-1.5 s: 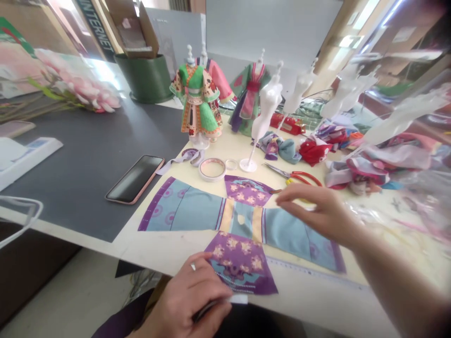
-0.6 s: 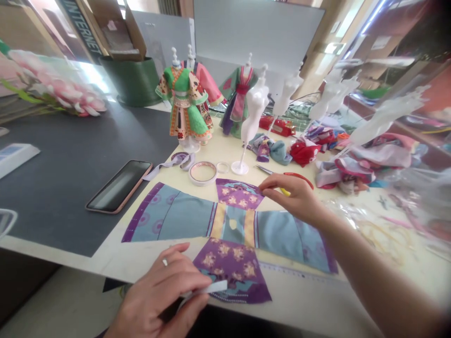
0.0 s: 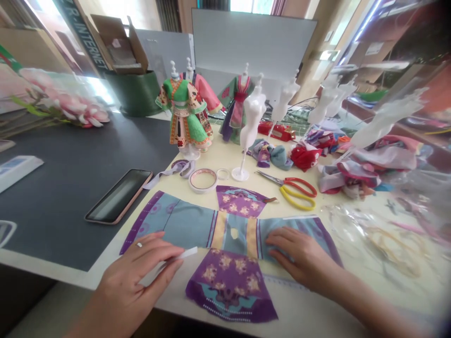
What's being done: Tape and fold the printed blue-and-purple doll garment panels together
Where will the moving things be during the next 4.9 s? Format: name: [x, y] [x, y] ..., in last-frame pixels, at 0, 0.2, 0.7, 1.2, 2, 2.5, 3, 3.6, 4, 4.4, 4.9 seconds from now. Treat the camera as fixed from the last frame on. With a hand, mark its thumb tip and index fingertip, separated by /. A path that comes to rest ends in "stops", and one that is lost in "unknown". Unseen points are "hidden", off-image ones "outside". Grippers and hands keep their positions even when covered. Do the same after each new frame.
strip of white tape: [182, 255] [179, 251] [192, 249] [189, 247] [188, 226] [200, 206] [196, 203] [168, 190] [163, 192] [160, 193] [159, 195]
left hand: [178, 263]/[180, 258] [180, 254]/[181, 250] [182, 250]/[189, 252] [178, 250]/[185, 249] [168, 222]/[173, 221] [190, 198]/[195, 193] [186, 191]/[192, 189] [151, 182]/[157, 183] [146, 204]/[152, 202] stops
right hand: [275, 251]/[266, 248] [271, 249]/[263, 247] [215, 247]/[211, 253] [199, 246]/[199, 252] [208, 222]/[209, 228] [214, 209]/[212, 215] [213, 206]/[209, 210] [177, 190]/[181, 196] [171, 189]/[175, 193] [170, 189]/[174, 195] [169, 190]/[172, 196]

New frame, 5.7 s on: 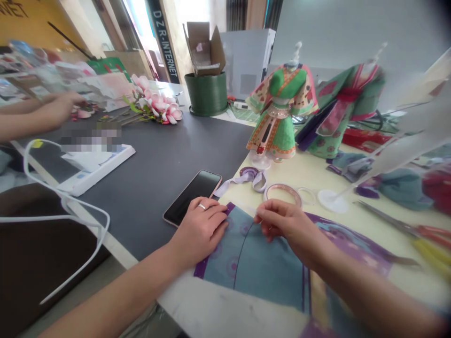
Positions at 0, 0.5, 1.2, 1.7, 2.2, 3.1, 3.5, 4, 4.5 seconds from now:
right hand: [255, 209]/[260, 219] [260, 210]/[264, 221] [264, 213]/[266, 224] [260, 212]/[262, 222] [260, 213]/[263, 222] [255, 204]/[258, 212] [257, 204]/[260, 214] [261, 210]/[264, 220] [261, 213]/[265, 221]

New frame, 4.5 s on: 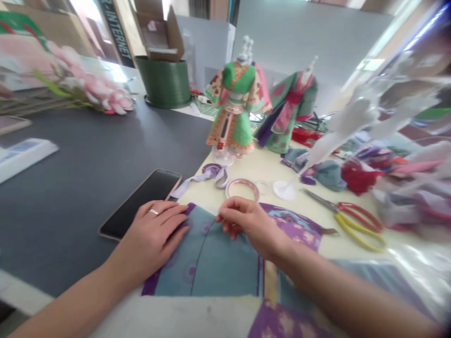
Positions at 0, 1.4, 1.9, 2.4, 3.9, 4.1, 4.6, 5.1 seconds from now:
blue-and-purple printed doll garment: [289, 284] [289, 284] [289, 284] [287, 276] [330, 305] [300, 263] [286, 242] [285, 239]
strip of white tape: [206, 210] [252, 226] [358, 266] [400, 258] outside [450, 234] [390, 212] [386, 210]
small brown fabric scrap: [329, 231] [329, 231] [329, 231] [329, 231] outside outside outside outside
right hand: [219, 211]/[223, 219] [264, 227]/[266, 234] [424, 326]/[427, 326] [412, 327]/[426, 302] outside outside/[446, 262] [391, 267]/[389, 241] [386, 266]/[385, 239]

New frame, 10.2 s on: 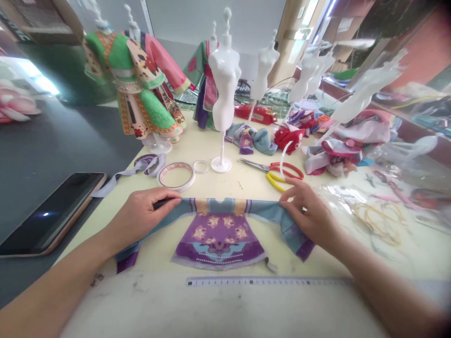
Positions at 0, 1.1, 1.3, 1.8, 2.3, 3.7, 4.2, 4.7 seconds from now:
blue-and-purple printed doll garment: [220, 207] [216, 277] [216, 277] [217, 274] [218, 273] [216, 271] [206, 305] [216, 269]
strip of white tape: [283, 159] [281, 205] [285, 175] [253, 175] [287, 155] [246, 173] [370, 213] hidden
small brown fabric scrap: [271, 268] [259, 222] [259, 222] [258, 218] [284, 192] [297, 190] stops
left hand: [180, 201]/[180, 202] [153, 297]/[165, 275] [169, 236]/[172, 229] [177, 216]/[176, 223] [177, 216]/[177, 223] [173, 213]/[174, 220] unknown
right hand: [285, 202]/[283, 180] [307, 264]/[293, 236] [283, 233]/[282, 202] [263, 215]/[254, 194] [287, 190]/[290, 171] [255, 207]/[251, 190] [325, 285]/[321, 296] unknown

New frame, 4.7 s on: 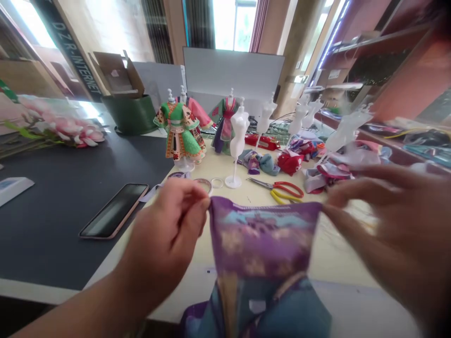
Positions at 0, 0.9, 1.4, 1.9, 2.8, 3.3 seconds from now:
blue-and-purple printed doll garment: [230, 258] [237, 236] [237, 233] [233, 237] [234, 242] [235, 242]
strip of white tape: hidden hidden [330, 213] [330, 203] [324, 202] [343, 188]

